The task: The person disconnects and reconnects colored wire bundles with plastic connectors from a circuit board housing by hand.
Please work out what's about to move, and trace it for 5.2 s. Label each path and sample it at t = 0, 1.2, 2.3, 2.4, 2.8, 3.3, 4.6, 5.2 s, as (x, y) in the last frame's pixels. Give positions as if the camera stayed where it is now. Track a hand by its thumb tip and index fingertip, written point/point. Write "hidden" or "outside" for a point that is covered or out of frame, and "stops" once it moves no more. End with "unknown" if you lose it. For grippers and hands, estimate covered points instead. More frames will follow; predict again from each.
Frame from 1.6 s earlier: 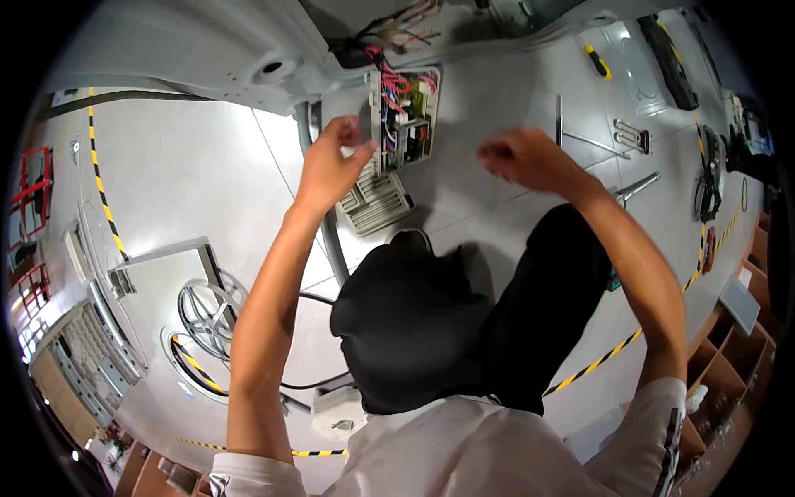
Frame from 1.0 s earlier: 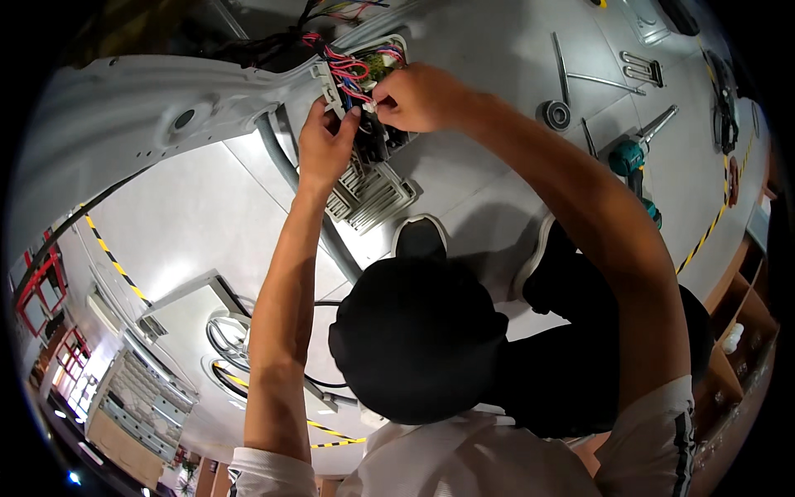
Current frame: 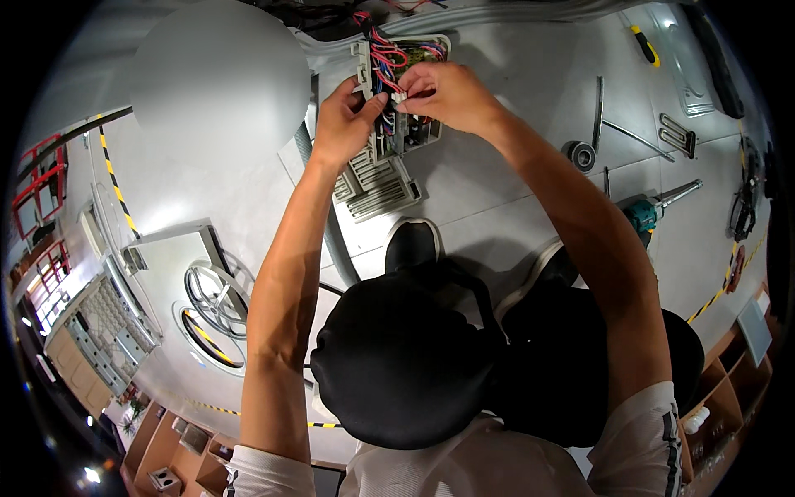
right hand: (401, 110)/(402, 89) (406, 103)/(400, 95) (413, 99)/(399, 91) (413, 99)/(399, 91) (406, 101)/(398, 94) (407, 105)/(403, 93) (396, 103)/(415, 107) (394, 100)/(413, 104)

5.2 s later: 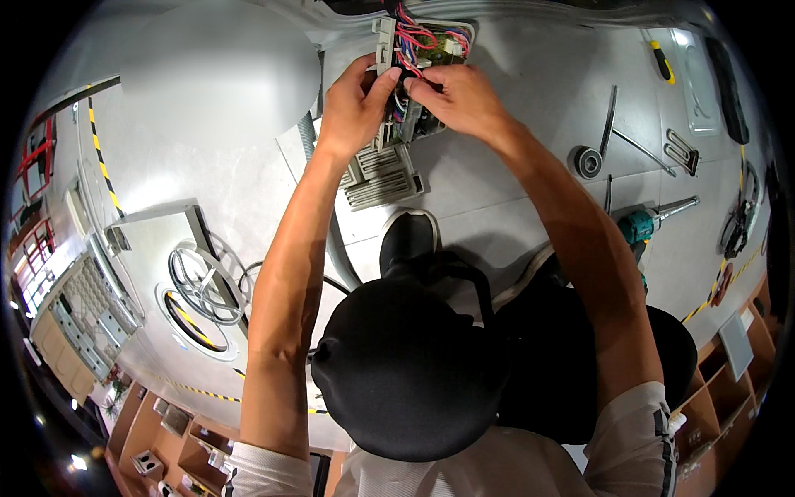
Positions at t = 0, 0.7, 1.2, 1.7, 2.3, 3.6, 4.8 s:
beige circuit board housing: (419, 82) (423, 84) (426, 85) (428, 83) (434, 75) stops
white connector with pink wires: (412, 83) (415, 84) (421, 83) (414, 86) (423, 83) (439, 78) (441, 88)
left hand: (397, 73)/(387, 60) (399, 71)/(388, 61) (405, 72)/(391, 60) (417, 100)/(404, 73) (427, 88)/(401, 68) (401, 80)/(378, 59) (412, 93)/(425, 85)
right hand: (408, 87)/(428, 92) (411, 84)/(434, 90) (416, 81)/(439, 90) (418, 89)/(438, 95) (424, 84)/(442, 91) (435, 82)/(467, 106) (439, 77)/(461, 109)

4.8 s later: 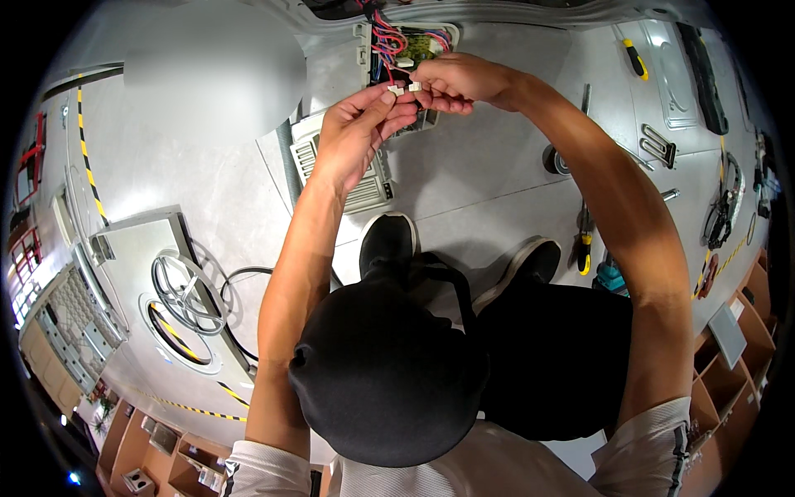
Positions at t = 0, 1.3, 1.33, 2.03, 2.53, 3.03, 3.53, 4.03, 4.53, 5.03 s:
white connector with red wires: (396, 89) (379, 95) (378, 96) (395, 98) (394, 102) (391, 99) (390, 97) (380, 95) (382, 95) (387, 99)
left hand: (387, 93)/(400, 86) (367, 104)/(382, 91) (367, 104)/(382, 91) (385, 104)/(390, 92) (393, 99)/(403, 96) (384, 89)/(402, 92) (380, 88)/(403, 93) (373, 93)/(392, 93) (375, 95)/(382, 88) (376, 101)/(387, 90)
right hand: (413, 77)/(434, 106) (419, 88)/(419, 80) (419, 89)/(418, 82) (418, 90)/(419, 91) (400, 101)/(408, 98) (412, 101)/(412, 88) (408, 94)/(412, 86) (420, 85)/(421, 82) (418, 85)/(412, 88) (413, 90)/(404, 95)

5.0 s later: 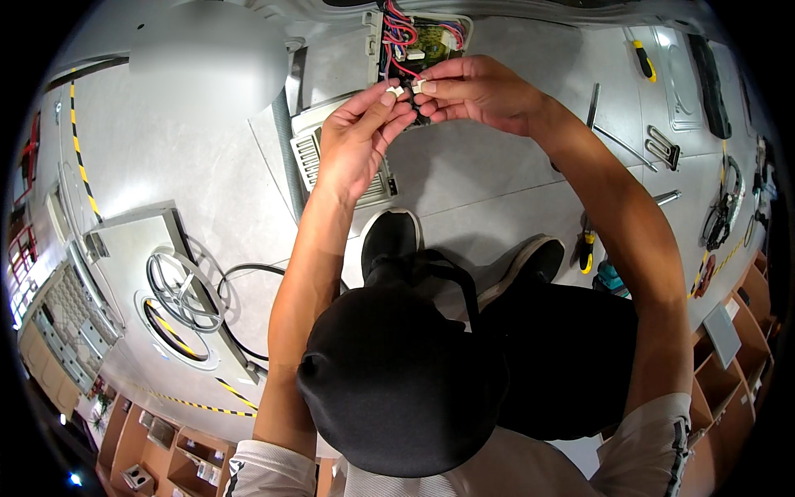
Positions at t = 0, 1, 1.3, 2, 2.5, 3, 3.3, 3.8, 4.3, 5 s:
left hand: (384, 95)/(395, 83) (380, 97)/(396, 82) (381, 98)/(398, 82) (383, 96)/(403, 82) (370, 100)/(387, 86) (397, 99)/(403, 90) (403, 99)/(404, 91) (403, 100)/(402, 90) (401, 101)/(398, 87) (415, 107)/(410, 89)
right hand: (425, 85)/(414, 89) (423, 86)/(409, 94) (423, 86)/(408, 93) (428, 86)/(416, 93) (436, 82)/(425, 87) (422, 93)/(412, 91) (422, 94)/(412, 89) (419, 96)/(412, 91) (417, 100)/(409, 94) (408, 88)/(411, 93)

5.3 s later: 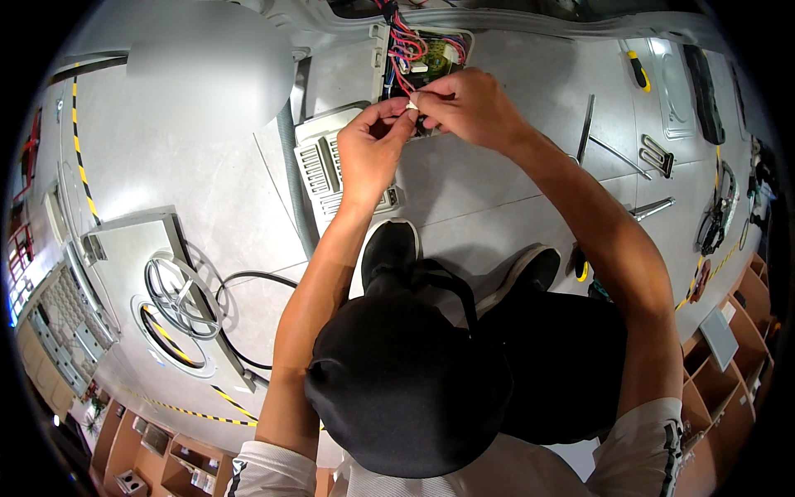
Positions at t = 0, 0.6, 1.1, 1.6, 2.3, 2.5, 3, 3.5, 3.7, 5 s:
white connector with red wires: (410, 107) (413, 104) (401, 106) (398, 107) (393, 105) (391, 106) (389, 104) (391, 104) stops
white connector with pink wires: (415, 99) (423, 103) (423, 100) (418, 103) (399, 98) (397, 98) (399, 102) (411, 100) stops
left hand: (411, 116)/(406, 106) (410, 114)/(408, 104) (390, 109)/(401, 102) (386, 112)/(400, 103) (379, 112)/(395, 105) (379, 114)/(396, 106) (377, 110)/(393, 105) (377, 111)/(390, 105) (378, 111)/(392, 103) (391, 110)/(398, 100)
right hand: (416, 99)/(423, 106) (423, 95)/(421, 107) (423, 91)/(414, 108) (419, 92)/(412, 108) (410, 111)/(408, 104) (404, 114)/(405, 106) (402, 114)/(417, 99) (414, 97)/(410, 105) (421, 95)/(411, 102) (425, 96)/(415, 103)

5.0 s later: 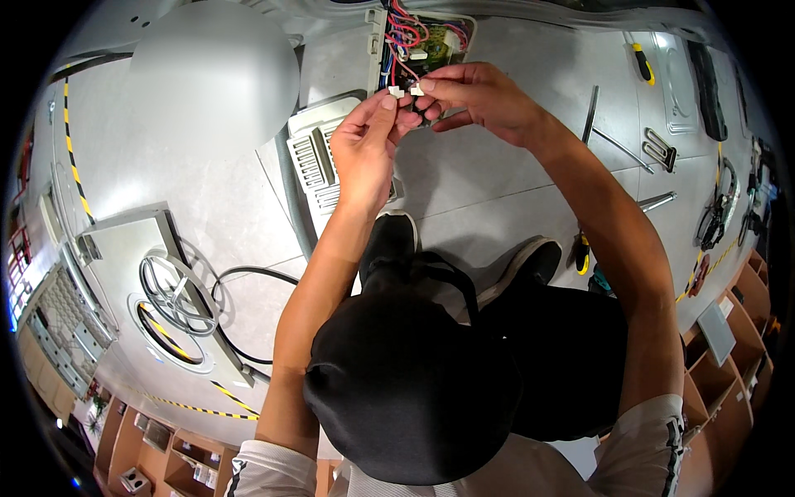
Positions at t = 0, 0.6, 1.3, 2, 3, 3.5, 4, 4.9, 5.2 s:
beige circuit board housing: (417, 66) (417, 66) (417, 66) (415, 71) (411, 75) (427, 83) (439, 80) (451, 86) (444, 85)
white connector with red wires: (395, 92) (391, 92) (398, 94) (359, 81) (374, 80) (365, 60) (355, 56) (367, 54) (373, 53)
white connector with pink wires: (417, 89) (400, 93) (410, 92) hidden hidden hidden hidden hidden hidden
left hand: (389, 98)/(397, 89) (384, 97)/(400, 90) (394, 101)/(398, 94) (370, 82)/(363, 82) (384, 75)/(363, 45) (380, 62)/(387, 54) (380, 63)/(371, 51) (379, 54)/(385, 58) (380, 54)/(386, 56)
right hand: (426, 84)/(415, 91) (411, 94)/(408, 95) (415, 96)/(408, 90) (452, 78)/(438, 69) (400, 50)/(411, 48) (485, 42)/(484, 49) (466, 41)/(446, 47) (446, 57)/(450, 59) (455, 51)/(452, 56)

